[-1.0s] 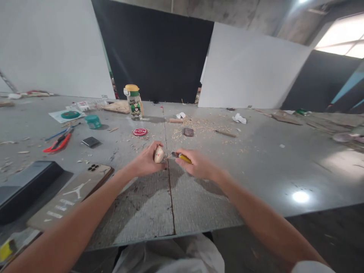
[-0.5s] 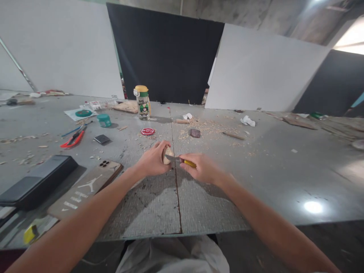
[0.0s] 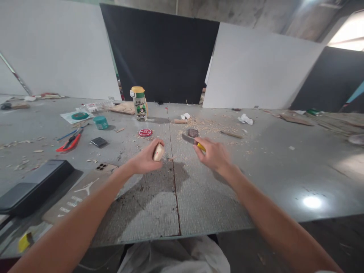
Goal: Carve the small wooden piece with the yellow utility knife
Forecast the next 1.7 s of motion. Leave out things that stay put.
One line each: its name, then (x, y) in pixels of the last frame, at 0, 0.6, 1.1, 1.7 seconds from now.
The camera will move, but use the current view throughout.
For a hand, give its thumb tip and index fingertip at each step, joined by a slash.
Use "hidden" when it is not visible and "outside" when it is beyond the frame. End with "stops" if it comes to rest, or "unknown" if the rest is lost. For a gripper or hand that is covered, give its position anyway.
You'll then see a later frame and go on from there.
yellow utility knife: (197, 144) (181, 163) stops
right hand: (192, 149)/(190, 143) (176, 165)/(176, 164) (176, 164)/(177, 161) (176, 163)/(175, 160)

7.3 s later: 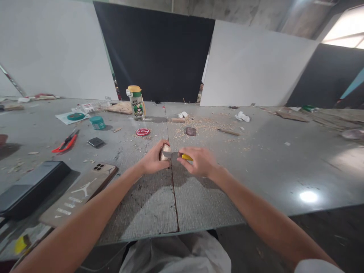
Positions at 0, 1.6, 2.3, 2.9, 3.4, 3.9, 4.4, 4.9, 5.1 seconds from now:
yellow utility knife: (183, 156) hidden (180, 160) (193, 146) (180, 159) (180, 156) (183, 153) (179, 158) (179, 156)
left hand: (168, 163)/(170, 149) (171, 161)/(168, 150) (169, 162)/(169, 151) (164, 160)/(166, 147) (168, 159)/(171, 143) (165, 158)/(170, 145) stops

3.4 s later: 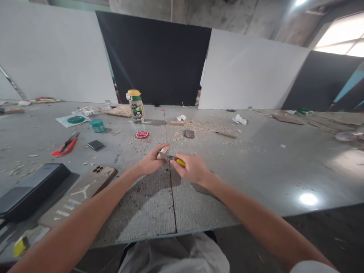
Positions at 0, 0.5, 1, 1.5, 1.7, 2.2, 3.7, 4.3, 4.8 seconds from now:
small rounded wooden piece: (163, 152) (162, 153) (161, 151) (162, 153) (162, 152) (155, 148) (162, 153) (161, 156) (163, 157)
yellow utility knife: (177, 161) (178, 159) (181, 155) (177, 160) (177, 158) (194, 146) (177, 157) (176, 160) (176, 161)
left hand: (166, 161)/(169, 146) (163, 160)/(169, 147) (160, 159)/(165, 145) (162, 159)/(167, 145) (162, 158)/(166, 146) (157, 157)/(162, 145) (164, 161)/(169, 149) (165, 163)/(171, 150) (167, 166)/(174, 151)
right hand: (172, 162)/(176, 165) (174, 160)/(178, 161) (177, 155)/(182, 160) (172, 162)/(177, 164) (173, 160)/(177, 161) (187, 147)/(191, 150) (173, 160)/(177, 159) (170, 161)/(173, 162) (169, 164)/(173, 162)

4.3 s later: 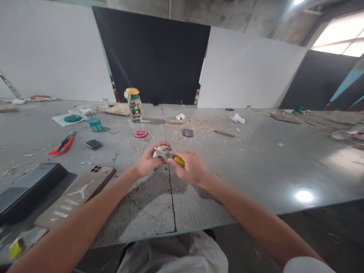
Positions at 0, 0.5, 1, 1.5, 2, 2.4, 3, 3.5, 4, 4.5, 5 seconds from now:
small rounded wooden piece: (160, 155) (162, 156) (157, 155) (158, 158) (161, 157) (160, 158) (161, 155) (157, 153) (162, 151) (160, 150) (152, 150)
yellow utility knife: (175, 159) (175, 159) (199, 139) (174, 154) (176, 151) (175, 154) (175, 154) (176, 153) (176, 157) (174, 155) (176, 151)
left hand: (165, 162)/(171, 149) (167, 165)/(173, 150) (160, 159)/(165, 145) (163, 161)/(169, 148) (166, 160)/(173, 148) (166, 160)/(171, 147) (163, 161)/(170, 148) (163, 161)/(168, 146) (164, 160)/(168, 146) (158, 160)/(166, 146) (155, 154)/(162, 141)
right hand: (170, 160)/(172, 161) (169, 163)/(172, 161) (193, 139)/(196, 144) (167, 156)/(166, 159) (170, 152)/(170, 155) (168, 155)/(169, 157) (171, 155)/(173, 154) (171, 153)/(174, 157) (169, 159)/(172, 161) (169, 156)/(173, 157) (171, 151)/(174, 157)

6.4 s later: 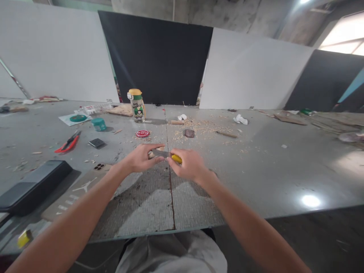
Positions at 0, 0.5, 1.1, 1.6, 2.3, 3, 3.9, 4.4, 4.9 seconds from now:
yellow utility knife: (173, 157) (176, 153) (174, 155) (174, 156) (173, 157) (174, 155) (178, 151) (174, 157) (172, 157)
left hand: (163, 158)/(165, 146) (163, 155)/(164, 148) (165, 155)/(165, 144) (167, 157)/(165, 143) (165, 158)/(165, 143) (167, 156)/(165, 143) (167, 150)/(164, 142) (166, 159)/(165, 141) (164, 158)/(164, 141)

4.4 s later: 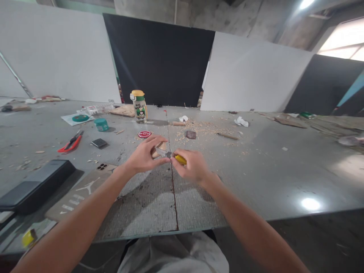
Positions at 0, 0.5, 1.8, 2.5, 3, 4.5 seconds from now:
small rounded wooden piece: (160, 149) (159, 150) (156, 146) (157, 148) (158, 143) (149, 158)
phone in brown case with Jordan logo: (83, 192) (83, 192) (83, 192) (83, 192) (83, 192) (84, 170)
left hand: (169, 160)/(168, 142) (167, 159)/(167, 142) (167, 152)/(163, 137) (168, 159)/(165, 137) (169, 155)/(160, 125) (89, 163)/(93, 151)
right hand: (172, 160)/(175, 163) (171, 160)/(175, 163) (176, 153)/(178, 156) (172, 160)/(176, 162) (174, 157)/(176, 159) (181, 156)/(179, 150)

